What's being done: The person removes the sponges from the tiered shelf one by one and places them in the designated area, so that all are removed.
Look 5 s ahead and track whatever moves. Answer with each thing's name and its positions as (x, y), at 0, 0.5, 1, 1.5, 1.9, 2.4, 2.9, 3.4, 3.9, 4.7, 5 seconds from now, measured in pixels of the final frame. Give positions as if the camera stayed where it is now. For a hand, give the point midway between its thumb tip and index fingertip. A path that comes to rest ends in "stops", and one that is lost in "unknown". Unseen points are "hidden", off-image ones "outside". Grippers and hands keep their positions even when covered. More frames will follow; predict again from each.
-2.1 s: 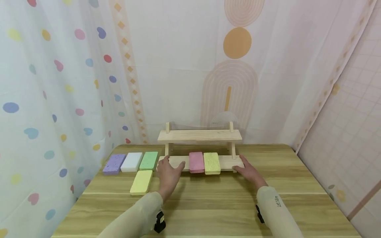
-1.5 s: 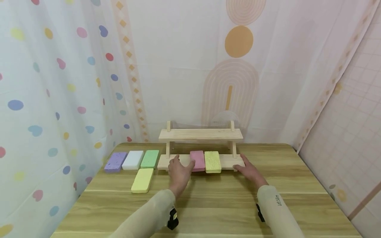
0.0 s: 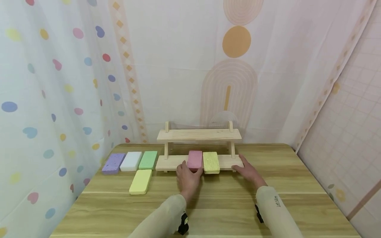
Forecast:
pink sponge: (195, 159) (193, 159) (186, 157) (179, 158) (173, 158) (162, 156) (152, 154) (139, 154) (127, 157) (119, 167) (117, 171)
left hand: (185, 164) (185, 165) (178, 162) (171, 161) (167, 161) (154, 161) (143, 160) (130, 160) (119, 162) (110, 173) (109, 177)

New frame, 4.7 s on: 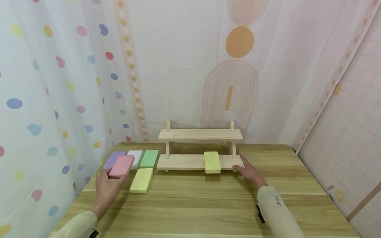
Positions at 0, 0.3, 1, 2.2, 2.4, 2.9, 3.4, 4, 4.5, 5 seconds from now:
pink sponge: (121, 166) (119, 170) (123, 175) (125, 180) stops
left hand: (111, 171) (110, 175) (112, 180) (110, 178) (111, 175) (122, 167) (140, 159) (165, 152) (182, 153) (199, 162)

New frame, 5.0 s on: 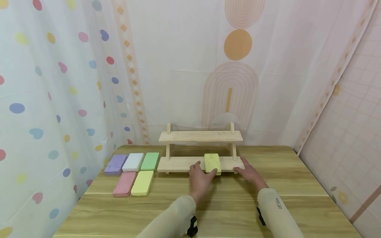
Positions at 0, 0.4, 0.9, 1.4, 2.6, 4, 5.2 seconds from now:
textured yellow sponge: (213, 163) (212, 163) (213, 163) (211, 163) (198, 160) (173, 161) (147, 162)
left hand: (199, 164) (203, 167) (205, 167) (202, 167) (188, 164) (162, 164) (138, 166)

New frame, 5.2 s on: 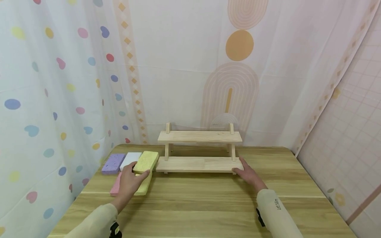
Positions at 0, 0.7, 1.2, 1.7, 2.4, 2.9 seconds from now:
textured yellow sponge: (146, 162) (129, 164) (116, 169) (104, 174) (100, 181) (102, 183)
left hand: (136, 166) (120, 168) (105, 173) (94, 177) (90, 182) (90, 185)

